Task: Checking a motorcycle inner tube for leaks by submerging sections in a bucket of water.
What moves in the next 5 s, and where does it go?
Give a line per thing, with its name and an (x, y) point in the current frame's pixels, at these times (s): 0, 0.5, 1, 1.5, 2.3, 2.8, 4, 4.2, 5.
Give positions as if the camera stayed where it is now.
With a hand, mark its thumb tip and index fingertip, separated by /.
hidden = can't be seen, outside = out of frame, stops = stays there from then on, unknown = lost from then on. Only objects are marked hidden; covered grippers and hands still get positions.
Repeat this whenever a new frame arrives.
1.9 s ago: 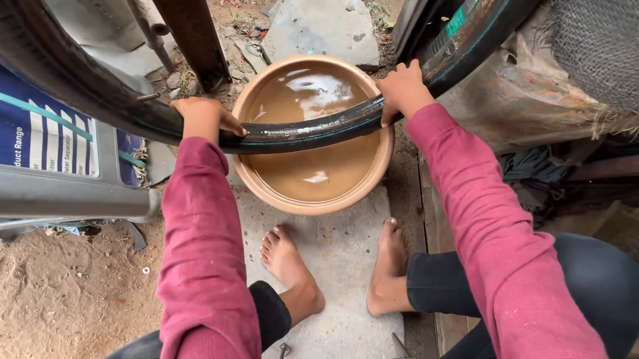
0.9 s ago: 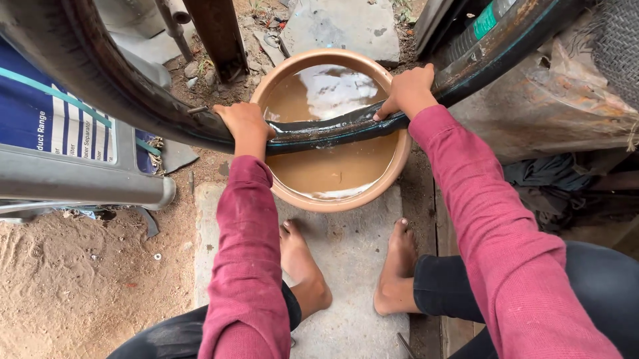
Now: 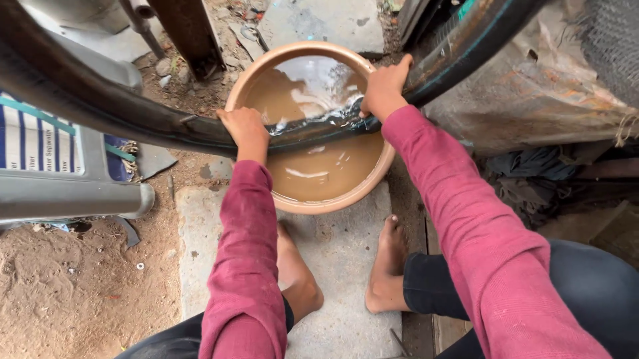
black motorcycle inner tube: (315, 131) (310, 131) (310, 133) (312, 132) (310, 136) (300, 140) (296, 145) (305, 141) (311, 124)
left hand: (254, 126)/(249, 124) (257, 130)/(248, 122) (268, 140)/(250, 123) (261, 138)/(248, 123) (265, 143)/(232, 119) (243, 145)/(210, 115) (198, 150)/(147, 112) (252, 137)/(199, 106) (271, 135)/(232, 126)
right hand: (366, 118)/(385, 84) (367, 118)/(383, 88) (374, 106)/(382, 89) (367, 118)/(384, 88) (362, 123)/(385, 89) (360, 124)/(387, 91) (393, 127)/(408, 87) (390, 127)/(405, 87) (368, 124)/(382, 80)

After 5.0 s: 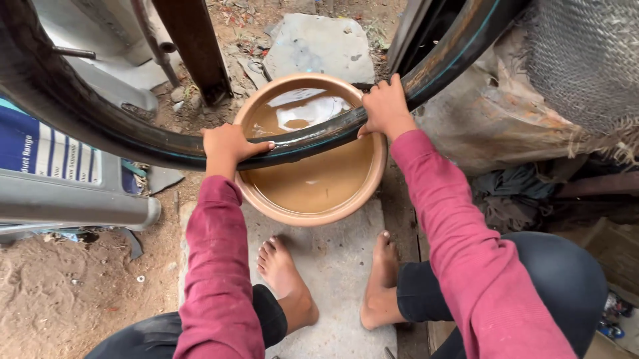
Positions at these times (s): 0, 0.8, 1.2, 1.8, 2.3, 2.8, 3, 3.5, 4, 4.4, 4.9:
black motorcycle inner tube: (310, 141) (309, 143) (297, 139) (292, 124) (306, 150) (303, 149) (304, 141) (311, 142) (308, 151) (308, 159) (307, 157)
low wooden stool: hidden hidden hidden hidden hidden hidden (333, 325) (327, 346) stops
left hand: (274, 149)/(239, 142) (268, 151)/(238, 141) (266, 148)/(237, 139) (260, 135)/(228, 133) (274, 159)/(242, 146) (268, 160)/(239, 142) (271, 151)/(239, 140) (275, 154)/(241, 138) (267, 161)/(228, 150) (266, 170)/(230, 154) (269, 169)/(234, 153)
right hand: (362, 140)/(374, 102) (346, 192)/(346, 188) (350, 186)/(350, 180) (359, 181)/(361, 173) (361, 167)/(366, 158) (316, 138)/(325, 127) (310, 144)/(320, 134) (352, 132)/(377, 116) (351, 144)/(383, 128) (350, 154)/(377, 130) (349, 154)/(373, 131)

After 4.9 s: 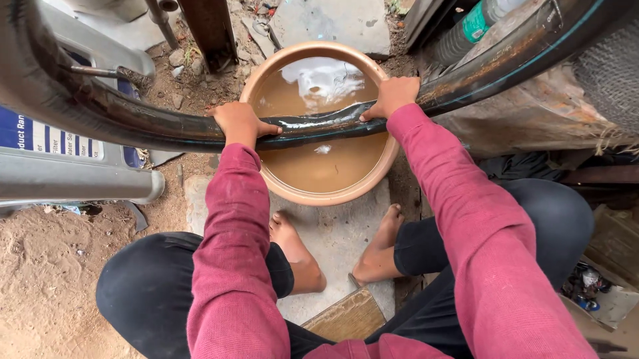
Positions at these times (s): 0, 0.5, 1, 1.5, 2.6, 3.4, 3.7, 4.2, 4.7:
black motorcycle inner tube: (319, 126) (318, 125) (318, 116) (316, 208) (320, 133) (319, 140) stops
left hand: (278, 137)/(240, 117) (283, 134)/(246, 110) (279, 130)/(243, 112) (282, 135)/(246, 116) (269, 136)/(236, 122) (272, 141)/(240, 120) (273, 141)/(245, 116) (277, 141)/(239, 107) (258, 118)/(227, 104)

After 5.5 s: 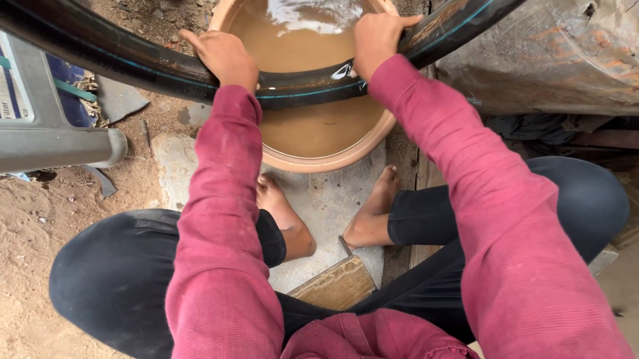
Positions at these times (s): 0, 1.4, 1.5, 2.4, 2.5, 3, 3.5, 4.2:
black motorcycle inner tube: (308, 87) (304, 82) (304, 83) (285, 69) (281, 72) (278, 72) (295, 68) (309, 70)
left hand: (230, 56)/(204, 40) (263, 80)/(208, 43) (262, 81)/(204, 35) (165, 48)/(82, 7) (148, 47)/outside (180, 41)/outside (253, 72)/(201, 37) (262, 72)/(210, 49)
right hand: (363, 64)/(381, 36) (356, 67)/(362, 44) (355, 70)/(363, 46) (382, 75)/(387, 22) (368, 82)/(374, 32) (350, 84)/(358, 47) (345, 85)/(350, 44) (372, 55)/(411, 16)

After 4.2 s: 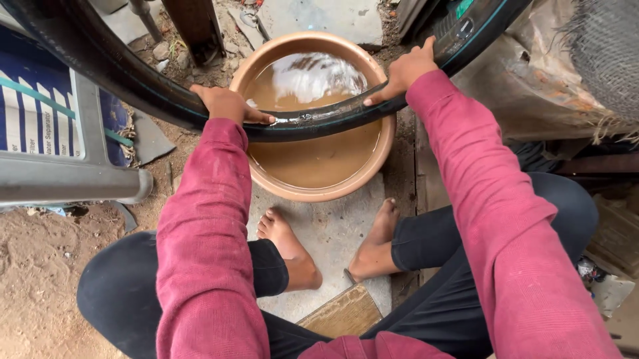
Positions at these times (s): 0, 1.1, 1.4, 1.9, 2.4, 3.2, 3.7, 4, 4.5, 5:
black motorcycle inner tube: (315, 122) (312, 126) (315, 131) (315, 128) (316, 127) (316, 128) (308, 127) (295, 125) (291, 126) (303, 120)
left hand: (275, 125)/(231, 108) (273, 130)/(234, 111) (275, 135)/(243, 117) (277, 134)/(245, 118) (277, 133)/(245, 118) (279, 133)/(237, 110) (269, 129)/(222, 106) (239, 117)/(189, 98) (199, 107)/(150, 87) (200, 95)/(142, 72)
right hand: (368, 108)/(400, 77) (353, 124)/(386, 93) (355, 125)/(382, 95) (357, 123)/(383, 97) (357, 121)/(383, 97) (359, 120)/(387, 93) (357, 124)/(392, 91) (338, 128)/(371, 102) (318, 111)/(346, 85) (386, 106)/(406, 70)

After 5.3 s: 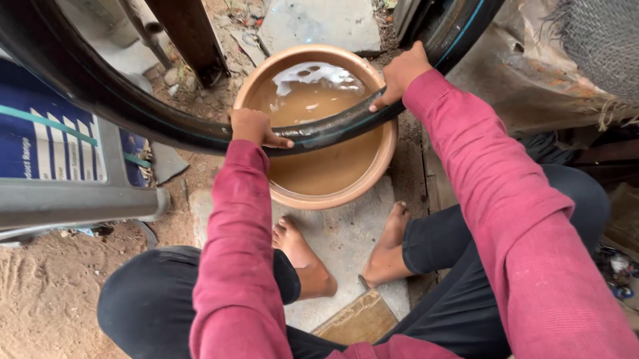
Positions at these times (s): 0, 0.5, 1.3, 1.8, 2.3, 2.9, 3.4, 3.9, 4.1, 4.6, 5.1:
black motorcycle inner tube: (319, 133) (319, 134) (308, 143) (308, 144) (308, 146) (305, 144) (306, 146) (304, 144) stops
left hand: (292, 150)/(257, 132) (280, 150)/(246, 138) (269, 154)/(241, 130) (268, 156)/(242, 126) (263, 141)/(235, 92) (264, 146)/(237, 93) (259, 143)/(236, 94) (263, 145)/(233, 91) (270, 149)/(234, 92) (243, 133)/(232, 112) (207, 125)/(200, 123)
right hand: (374, 116)/(401, 89) (367, 121)/(398, 98) (351, 136)/(373, 102) (347, 137)/(366, 99) (344, 137)/(356, 107) (341, 136)/(354, 108) (344, 133)/(356, 109) (340, 136)/(349, 114) (342, 130)/(351, 111) (348, 127)/(353, 107) (386, 97)/(378, 94)

